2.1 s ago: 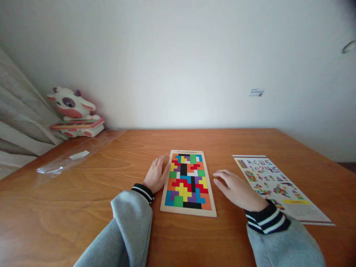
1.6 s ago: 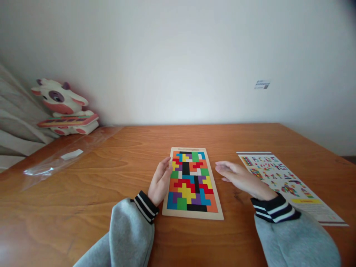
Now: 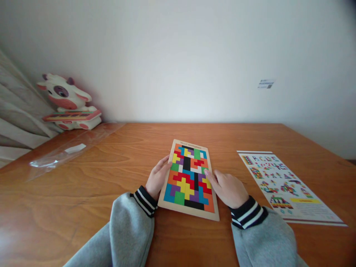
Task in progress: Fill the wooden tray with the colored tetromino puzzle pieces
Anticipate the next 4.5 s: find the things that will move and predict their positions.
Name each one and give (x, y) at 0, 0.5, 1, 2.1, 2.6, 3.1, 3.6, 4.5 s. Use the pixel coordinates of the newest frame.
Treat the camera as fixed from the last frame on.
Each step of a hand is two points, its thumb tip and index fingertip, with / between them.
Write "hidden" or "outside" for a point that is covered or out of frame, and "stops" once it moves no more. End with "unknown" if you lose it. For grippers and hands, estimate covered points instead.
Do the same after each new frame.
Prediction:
wooden puzzle tray: (189, 177) (186, 167) (197, 167) (167, 174) (170, 174) (175, 173) (171, 171) (150, 172)
set of colored puzzle pieces: (189, 177) (186, 167) (196, 167) hidden hidden hidden hidden (179, 174)
orange U-shaped puzzle piece: (172, 178) (168, 173) (176, 176) hidden hidden hidden hidden (184, 179)
red puzzle piece: (181, 177) (178, 171) (185, 172) hidden hidden hidden hidden (177, 177)
left hand: (173, 161)/(172, 156) (168, 160)/(167, 156) (180, 165)/(182, 161) (135, 163)/(138, 157) (187, 182)/(180, 164) (198, 184)/(186, 166) (195, 183)/(183, 164) (168, 211)/(170, 172)
right hand: (206, 172)/(214, 183) (206, 166)/(203, 178) (205, 181)/(209, 165) (139, 211)/(148, 185) (195, 177)/(195, 176) (202, 175)/(200, 178) (202, 176)/(201, 179) (200, 178)/(200, 181)

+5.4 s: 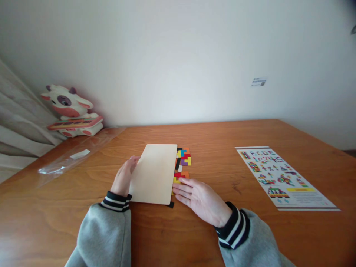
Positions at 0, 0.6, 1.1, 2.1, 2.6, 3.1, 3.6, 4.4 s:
wooden puzzle tray: (155, 171) (172, 170) (182, 170) (197, 170) (204, 168) (209, 156) (206, 167) (202, 172)
set of colored puzzle pieces: (182, 165) (182, 165) (182, 165) (182, 165) (155, 169) stops
left hand: (133, 157)/(138, 159) (136, 162)/(140, 161) (154, 163)/(152, 162) (147, 161)/(148, 160) (169, 209)/(171, 175) (178, 198)/(181, 184) (172, 181)/(172, 169) (166, 177)/(163, 165)
right hand: (183, 179)/(178, 181) (183, 183)/(181, 174) unknown

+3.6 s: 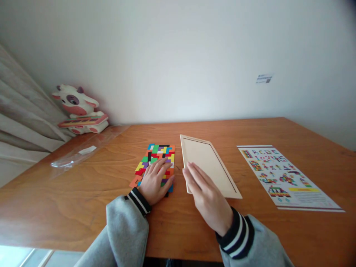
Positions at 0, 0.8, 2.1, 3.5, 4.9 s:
wooden puzzle tray: (206, 165) (198, 171) stops
orange U-shaped puzzle piece: (171, 174) (171, 174) (171, 174) (171, 174) (185, 161)
left hand: (172, 177)/(173, 166) (167, 173)/(164, 162) (166, 193)/(169, 168) (164, 177)/(170, 173) (166, 178)/(169, 173)
right hand: (194, 185)/(181, 170) (175, 209)/(176, 185) (169, 193)/(169, 171) (168, 187)/(167, 171) (185, 164)/(181, 156)

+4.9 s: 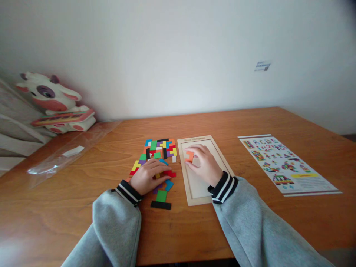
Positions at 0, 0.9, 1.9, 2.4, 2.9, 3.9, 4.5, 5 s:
orange U-shaped puzzle piece: (190, 156) (195, 156) (195, 156) (195, 156) (195, 156) (200, 170) stops
red puzzle piece: (170, 174) (177, 168) (191, 146) (188, 155) (193, 152) (200, 155) (195, 161) (198, 163)
left hand: (169, 176)/(171, 170) (169, 174)/(171, 169) (172, 183)/(175, 170) (172, 180)/(175, 172) (171, 179)/(175, 172) (201, 186)/(207, 182) stops
right hand: (188, 160)/(184, 151) (178, 168)/(179, 169) (194, 150)/(195, 149) (193, 155)/(192, 154) (197, 152)/(197, 152) (201, 154)/(199, 153) (198, 158)/(193, 156) (200, 157)/(193, 158)

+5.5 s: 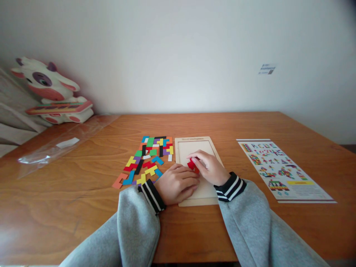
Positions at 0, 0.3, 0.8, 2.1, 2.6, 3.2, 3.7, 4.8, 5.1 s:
orange U-shaped puzzle piece: (196, 170) (197, 169) (195, 169) (196, 172) (197, 172) (196, 171) (198, 171) (212, 182) (230, 190)
red puzzle piece: (191, 164) (194, 162) (194, 162) (190, 162) (190, 165) (190, 164) (191, 166) (200, 176) (216, 183)
left hand: (197, 187)/(201, 183) (195, 184)/(199, 181) (190, 179)/(194, 176) (192, 183)/(196, 180) (192, 183)/(196, 181) (187, 173)/(190, 172) (187, 178)/(193, 174) (180, 167)/(185, 167) (180, 168)/(186, 167)
right hand: (194, 159)/(187, 159) (196, 156)/(189, 156) (197, 157)/(192, 155) (194, 160)/(190, 158) (195, 162)/(187, 164) (190, 168)/(188, 163) (191, 174)/(187, 164) (197, 203)/(194, 184) (211, 213)/(209, 191)

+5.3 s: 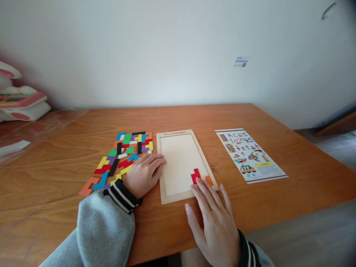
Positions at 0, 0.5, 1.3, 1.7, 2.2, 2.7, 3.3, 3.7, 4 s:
orange U-shaped puzzle piece: (88, 187) (88, 187) (86, 190) (85, 191) (89, 182) (168, 195) (183, 196) (178, 190) (173, 192)
left hand: (161, 164)/(166, 162) (162, 167)/(167, 164) (90, 182)/(99, 168) (86, 196)/(95, 181) (79, 198)/(90, 189) (158, 198)/(164, 191) (167, 189)/(173, 180) (164, 184)/(170, 179) (164, 187)/(169, 182)
right hand: (191, 209)/(190, 186) (198, 221)/(196, 201) (194, 225)/(198, 199) (194, 227)/(197, 203) (195, 227)/(198, 203) (194, 222)/(194, 203) (185, 200)/(178, 196) (187, 192)/(176, 178) (186, 199)/(171, 185)

